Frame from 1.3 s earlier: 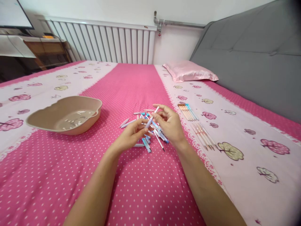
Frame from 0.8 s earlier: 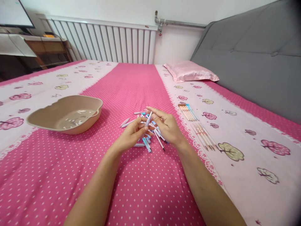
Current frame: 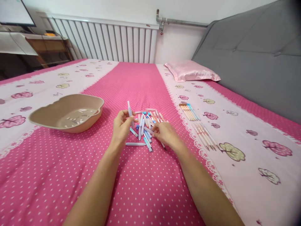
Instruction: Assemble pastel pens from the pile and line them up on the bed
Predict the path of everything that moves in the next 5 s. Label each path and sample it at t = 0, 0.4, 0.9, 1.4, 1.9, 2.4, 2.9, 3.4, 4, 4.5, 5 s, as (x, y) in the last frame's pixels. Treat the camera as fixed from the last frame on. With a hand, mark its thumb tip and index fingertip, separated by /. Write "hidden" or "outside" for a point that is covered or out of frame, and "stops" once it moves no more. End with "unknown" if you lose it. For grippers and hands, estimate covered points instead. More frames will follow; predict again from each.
pale lavender pen barrel: (130, 113) (130, 113) (133, 114) (148, 123) (154, 125) stops
white pen refill: (129, 104) (129, 104) (131, 105) (152, 116) (158, 118) hidden hidden hidden hidden hidden hidden
light blue pen upper tube: (148, 144) (148, 144) (146, 142) (163, 108) (164, 105) (160, 109) (158, 109) stops
left hand: (135, 116)/(133, 114) (135, 117)/(133, 114) (137, 117)/(134, 114) (153, 128)/(152, 124) (157, 131)/(157, 129) (156, 131)/(157, 128) stops
right hand: (155, 135)/(152, 133) (157, 135)/(157, 134) (149, 147)/(148, 143) (160, 112)/(159, 108) (161, 109)/(162, 106) (156, 112)/(158, 109) (154, 117)/(156, 111) (151, 119)/(155, 113) (154, 114)/(153, 108) (153, 117)/(154, 110) (155, 114)/(152, 107)

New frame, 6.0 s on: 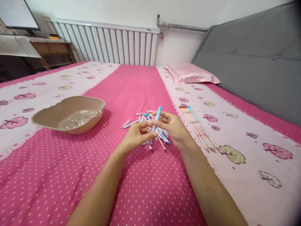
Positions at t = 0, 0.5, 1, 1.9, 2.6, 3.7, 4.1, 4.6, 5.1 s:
pale lavender pen barrel: (153, 130) (152, 135) (153, 137) (146, 123) (138, 117) (147, 124) (147, 124) (147, 124) (145, 119)
light blue pen upper tube: (159, 114) (159, 113) (157, 114) (147, 115) (137, 105) (155, 116) (155, 116) (155, 113) (146, 107)
small blue end cap: hidden hidden hidden hidden hidden (165, 107) (163, 108) (158, 108) (147, 99)
left hand: (159, 133)/(156, 131) (156, 129)/(161, 133) (159, 132)/(158, 136) (150, 124)/(146, 124) (144, 118)/(141, 119) (149, 126)/(148, 125) (149, 127)/(149, 125) (149, 126)/(148, 125) (150, 123)/(148, 122)
right hand: (152, 121)/(152, 115) (153, 122)/(151, 115) (152, 124)/(150, 116) (150, 127)/(148, 114) (154, 132)/(151, 129) (163, 111)/(164, 103) (162, 112)/(162, 103) (164, 111)/(158, 103) (153, 122)/(153, 114)

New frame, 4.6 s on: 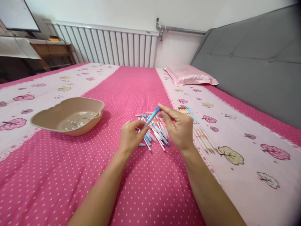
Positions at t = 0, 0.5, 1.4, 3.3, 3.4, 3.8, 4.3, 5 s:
pale lavender pen barrel: (146, 125) (144, 121) (146, 120) (196, 121) stops
light blue pen upper tube: (154, 115) (145, 109) (145, 103) (191, 112) stops
small blue end cap: (158, 109) (146, 101) (144, 93) (189, 106) stops
left hand: (149, 127)/(147, 126) (149, 124)/(147, 124) (144, 119)/(141, 116) (135, 117)/(132, 117) (135, 117)/(132, 117) (135, 116)/(132, 117) (127, 118)/(123, 116) outside/(102, 207)
right hand: (163, 113)/(157, 105) (152, 124)/(152, 115) (146, 128)/(147, 126) (200, 116)/(203, 115) (199, 116)/(202, 116) (198, 119)/(198, 120) (215, 125)/(214, 126) outside

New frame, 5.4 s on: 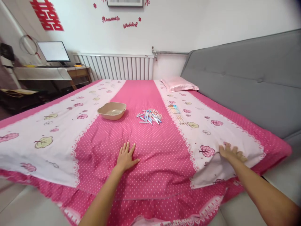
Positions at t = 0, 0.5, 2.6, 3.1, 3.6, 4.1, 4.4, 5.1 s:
right hand: (221, 145)/(228, 144) (221, 145)/(228, 145) (184, 113)/(191, 108) (150, 115)/(148, 114) (152, 118)/(152, 119) (152, 120)/(152, 119) (152, 119)/(153, 118) (145, 121)/(147, 116)

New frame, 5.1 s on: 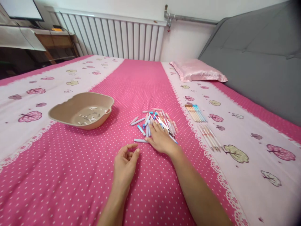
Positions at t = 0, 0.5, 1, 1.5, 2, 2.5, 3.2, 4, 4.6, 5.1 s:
right hand: (146, 137)/(150, 124) (178, 125)/(173, 123) (171, 131)/(175, 132) (175, 131)/(174, 131) (162, 127)/(162, 124) (150, 139)/(147, 125) unknown

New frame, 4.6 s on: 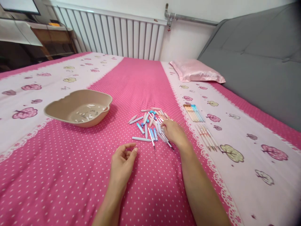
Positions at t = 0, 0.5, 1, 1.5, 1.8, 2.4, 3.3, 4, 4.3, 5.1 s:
pale lavender pen barrel: (142, 139) (142, 139) (141, 139) (127, 142) (126, 143) (126, 141) (130, 143) (136, 144) (141, 145) (142, 145)
white pen refill: (152, 138) (152, 138) (152, 138) (152, 138) (152, 138) (152, 138) (150, 135) (153, 120) (153, 117) (146, 123)
left hand: (139, 148)/(135, 145) (138, 147)/(135, 145) (138, 147)/(134, 145) (136, 143)/(135, 146) (134, 143)/(133, 145) (129, 143)/(132, 143) (134, 144)/(134, 147) (139, 146)/(141, 148) (144, 149)/(146, 149) (143, 149)/(147, 149)
right hand: (166, 126)/(161, 128) (156, 130)/(153, 128) (146, 143)/(144, 140) (135, 153)/(133, 148) (135, 155)/(136, 148) (169, 125)/(165, 122) (153, 142)/(152, 136) (150, 128)/(157, 106) (149, 125)/(157, 101) (143, 131)/(148, 108)

